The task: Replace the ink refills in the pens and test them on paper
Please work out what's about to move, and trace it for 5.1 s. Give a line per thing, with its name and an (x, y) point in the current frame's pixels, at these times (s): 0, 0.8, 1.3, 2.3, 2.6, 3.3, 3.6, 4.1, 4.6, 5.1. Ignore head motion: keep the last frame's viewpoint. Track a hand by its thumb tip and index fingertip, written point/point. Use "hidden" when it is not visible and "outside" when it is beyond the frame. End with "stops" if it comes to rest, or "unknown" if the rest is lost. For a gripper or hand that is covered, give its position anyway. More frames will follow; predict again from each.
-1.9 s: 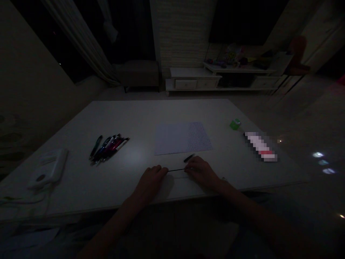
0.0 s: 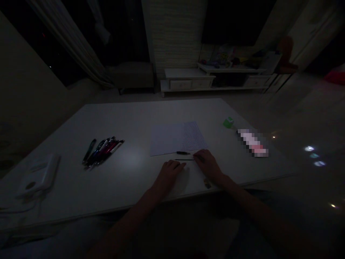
red pen barrel: (182, 165) (177, 168) (179, 167) (174, 164) (174, 166) (165, 165) (165, 165) (166, 166) hidden hidden
thin ink refill: (185, 160) (184, 160) (182, 161) (182, 164) (178, 163) (170, 160) (171, 160) (172, 161) (174, 163) (174, 165)
left hand: (178, 172)/(186, 164) (141, 174)/(143, 174) (178, 172)/(179, 167) (172, 170)/(177, 166) (175, 172)/(177, 168) (164, 167)/(166, 170) (165, 166)/(167, 170) (166, 168)/(168, 170) (167, 170)/(169, 171) (167, 172)/(169, 171)
right hand: (196, 158)/(194, 157) (206, 159)/(204, 159) (187, 161)/(187, 161) (186, 164)/(186, 166) (179, 167)/(179, 165) (184, 156)/(183, 156) (185, 155)/(184, 155) (185, 154)/(184, 155) (179, 163)/(177, 162) (178, 164)/(176, 164)

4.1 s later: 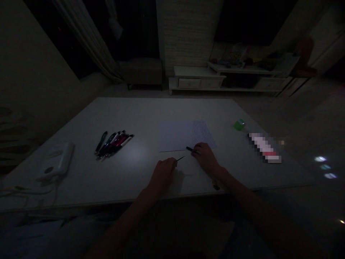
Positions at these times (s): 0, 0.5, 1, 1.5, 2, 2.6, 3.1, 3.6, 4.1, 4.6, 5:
red pen barrel: (174, 163) hidden hidden hidden hidden hidden (176, 166) (180, 165) stops
black pen grip section: (191, 150) (191, 149) (191, 149) (191, 149) (191, 154) (188, 157) (184, 164) stops
left hand: (175, 164)/(176, 167) (175, 167)/(177, 168) (175, 168)/(178, 168) (175, 168)/(177, 168) (170, 165)/(172, 165) (172, 166)/(174, 166) (178, 169)/(179, 166) (180, 169)/(178, 168) stops
right hand: (193, 153)/(193, 153) (189, 161)/(187, 160) (188, 162)/(185, 161) (190, 160)/(189, 153) (196, 155)/(195, 154) (194, 157)/(193, 156) (186, 163)/(184, 165) (184, 162)/(186, 169) (184, 163)/(188, 174) stops

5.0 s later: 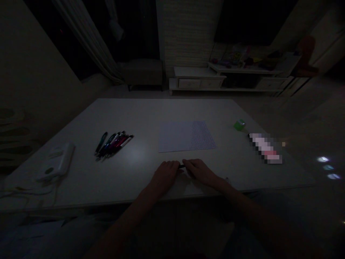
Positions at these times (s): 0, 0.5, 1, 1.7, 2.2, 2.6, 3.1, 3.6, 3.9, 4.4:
red pen barrel: (181, 166) (181, 166) (181, 165) (181, 165) (178, 160) (205, 138) (228, 137) (218, 137) (211, 144) (206, 144)
black pen grip section: (184, 166) (184, 166) (184, 165) hidden hidden hidden (209, 152) (204, 146) (196, 145) hidden
left hand: (181, 170)/(178, 169) (181, 170)/(179, 169) (180, 169)/(178, 169) (181, 169)/(180, 170) (176, 166)/(177, 163) (171, 163)/(172, 151) (173, 168)/(174, 158) stops
right hand: (183, 163)/(187, 172) (183, 162)/(187, 171) (183, 161)/(188, 171) (183, 163)/(186, 172) (186, 164)/(182, 156) (201, 141)/(201, 148) (229, 129)/(223, 142) (208, 133)/(206, 142) (195, 142)/(194, 147) (195, 147)/(195, 150)

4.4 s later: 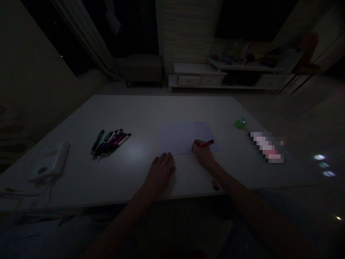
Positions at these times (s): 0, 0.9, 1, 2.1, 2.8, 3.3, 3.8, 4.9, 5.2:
red pen barrel: (207, 144) (223, 126) stops
red pen barrel: hidden hidden hidden hidden (112, 128) (168, 154) (177, 157) (177, 161) (177, 161)
left hand: (173, 167)/(174, 158) (170, 166)/(172, 157) (169, 166)/(171, 156) (116, 148)/(112, 149) (120, 139)/(116, 143) (177, 154)/(176, 148) (175, 160)/(178, 159) (172, 163)/(175, 163) (172, 163)/(175, 163)
right hand: (195, 146)/(195, 149) (219, 134)/(223, 123) (222, 133)/(228, 124) (226, 129)/(226, 128) (219, 128)/(218, 128) (188, 151)/(191, 163) (190, 150)/(193, 163) (184, 161)/(184, 160) (185, 160)/(185, 161)

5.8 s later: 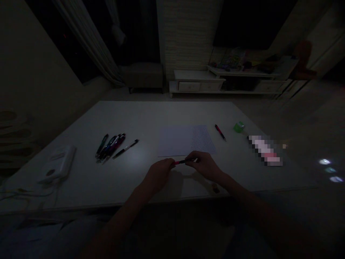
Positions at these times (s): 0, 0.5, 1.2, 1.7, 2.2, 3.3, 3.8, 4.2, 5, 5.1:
red pen barrel: (177, 163) (176, 164) (163, 160) hidden hidden (186, 173) (186, 165) (185, 165) (174, 157) (174, 158)
black pen grip section: (187, 161) (183, 163) (192, 157) (190, 159) (190, 159) (192, 145) stops
thin ink refill: hidden hidden (174, 160) (177, 167) (174, 167) (193, 159) stops
left hand: (173, 166)/(175, 166) (176, 167)/(177, 167) (165, 165)/(167, 166) (167, 171)/(168, 173) (165, 171)/(166, 174) (179, 178)/(186, 160) (157, 159)/(160, 151) (136, 160)/(136, 159) (173, 157)/(173, 156) (173, 158)/(174, 157)
right hand: (186, 163)/(186, 162) (184, 161)/(185, 165) (194, 158)/(194, 156) (187, 165)/(186, 163) (193, 162)/(192, 161) (186, 176)/(187, 173) (197, 162)/(196, 160) (224, 149)/(225, 145) (203, 156)/(202, 157) (201, 157)/(200, 158)

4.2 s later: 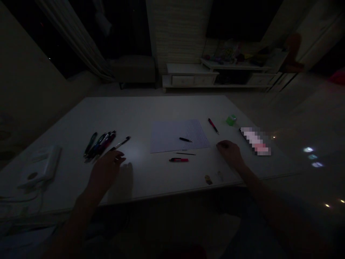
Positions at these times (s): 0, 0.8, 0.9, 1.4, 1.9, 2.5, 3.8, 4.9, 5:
red pen barrel: (179, 160) (167, 153) (167, 153) (167, 152) (174, 158) (177, 161) hidden hidden hidden
thin ink refill: (186, 153) (187, 150) (185, 151) (183, 151) (180, 157) hidden (176, 163) (174, 157) (175, 155)
left hand: (127, 158)/(127, 157) (165, 153)/(166, 152) (166, 154)/(166, 153) (165, 153)/(166, 153) (171, 160)/(175, 159) (177, 164)/(178, 163) (169, 168)/(170, 167) (170, 162)/(171, 161) (170, 161)/(171, 160)
right hand: (216, 142)/(217, 138) (195, 151)/(194, 152) (194, 152)/(193, 152) (194, 151)/(192, 151) (187, 156)/(186, 157) (182, 163)/(179, 153) (182, 162)/(180, 161) (181, 154)/(179, 155) (181, 152)/(179, 153)

